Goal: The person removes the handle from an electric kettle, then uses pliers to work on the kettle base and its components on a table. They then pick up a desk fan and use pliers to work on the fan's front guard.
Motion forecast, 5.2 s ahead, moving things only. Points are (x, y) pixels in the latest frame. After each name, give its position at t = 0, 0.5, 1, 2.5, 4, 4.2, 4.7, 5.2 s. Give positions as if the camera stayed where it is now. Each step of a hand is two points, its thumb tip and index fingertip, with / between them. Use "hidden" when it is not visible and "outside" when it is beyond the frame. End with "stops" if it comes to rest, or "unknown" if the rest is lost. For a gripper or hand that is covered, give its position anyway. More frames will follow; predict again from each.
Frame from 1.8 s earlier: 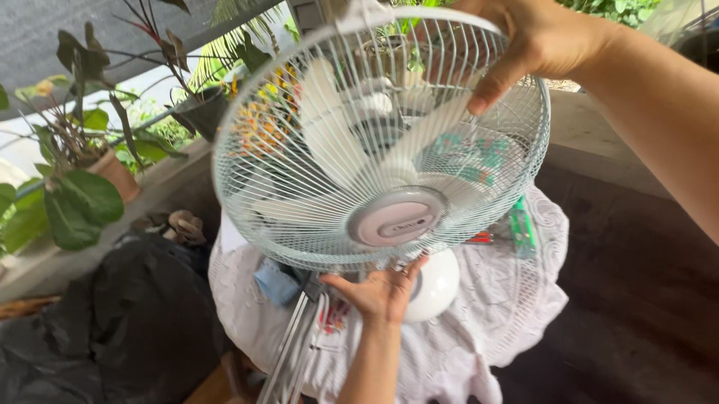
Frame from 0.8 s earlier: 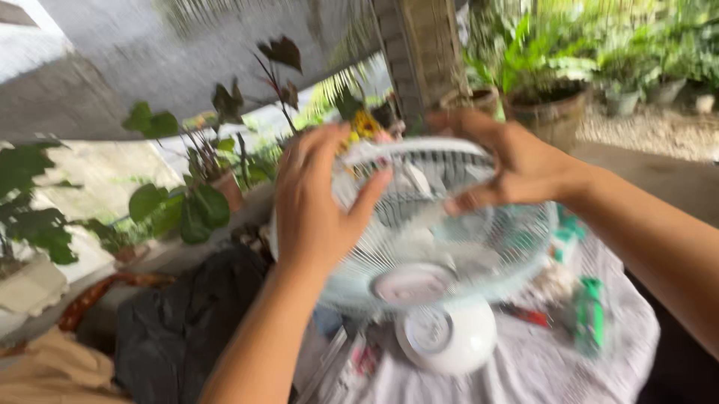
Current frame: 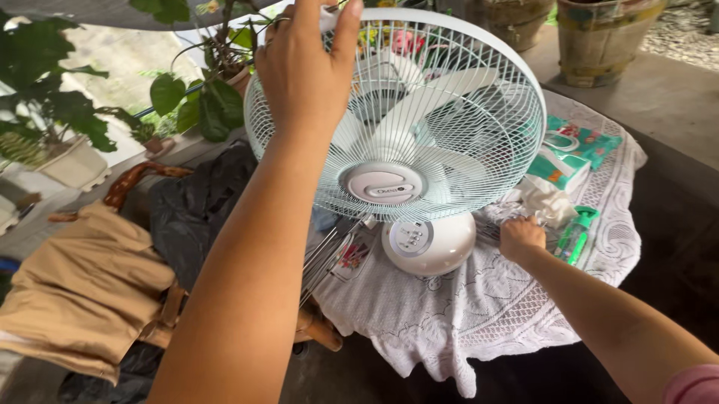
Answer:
white desk fan: (399, 140) (384, 140) (287, 148) (363, 146) (354, 156) (361, 157) (362, 149) (362, 155)
red-handled multi-tool pliers: (519, 223) (569, 158) outside (235, 33) (266, 35) (259, 23) (287, 25) (287, 14)
left hand: (356, 10)/(325, 3) (289, 15)/(299, 4) (252, 5)/outside (302, 56)/(302, 38) (301, 33)/(290, 38) (307, 3)/(295, 24) (287, 30)/outside (310, 29)/(290, 15)
right hand: (500, 235)/(504, 226) (565, 142)/(552, 143) (420, 20)/outside (408, 43)/(402, 18) (366, 31)/(366, 12) (366, 26)/(367, 10) (360, 15)/(363, 0) (369, 18)/(369, 2)

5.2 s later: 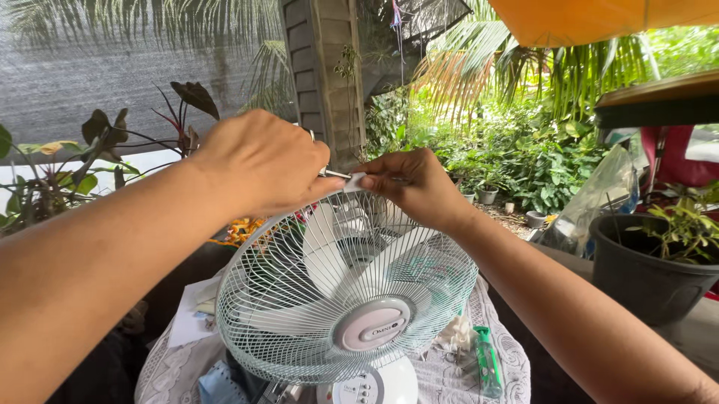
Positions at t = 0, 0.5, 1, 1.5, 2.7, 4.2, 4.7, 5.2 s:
white desk fan: (351, 297) (364, 288) stops
red-handled multi-tool pliers: (321, 173) (326, 188) (318, 197) (320, 203) (302, 189) (304, 199) (307, 192) (308, 194)
left hand: (317, 186)/(293, 174) (338, 207)/(328, 184) (325, 209)/(300, 188) (323, 212)/(299, 209) (319, 206)/(294, 187) (297, 226)/(295, 192) (316, 201)/(289, 199) (321, 203)/(290, 224)
right hand: (363, 184)/(356, 173) (387, 187)/(378, 174) (393, 209)/(386, 186) (387, 207)/(385, 192) (384, 203)/(383, 190) stops

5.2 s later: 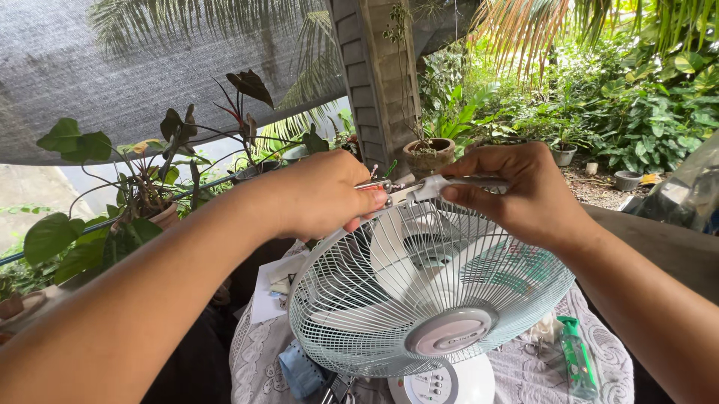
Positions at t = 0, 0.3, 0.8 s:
left hand: (385, 200)/(353, 223) (364, 235)/(354, 194) (376, 216)/(360, 202)

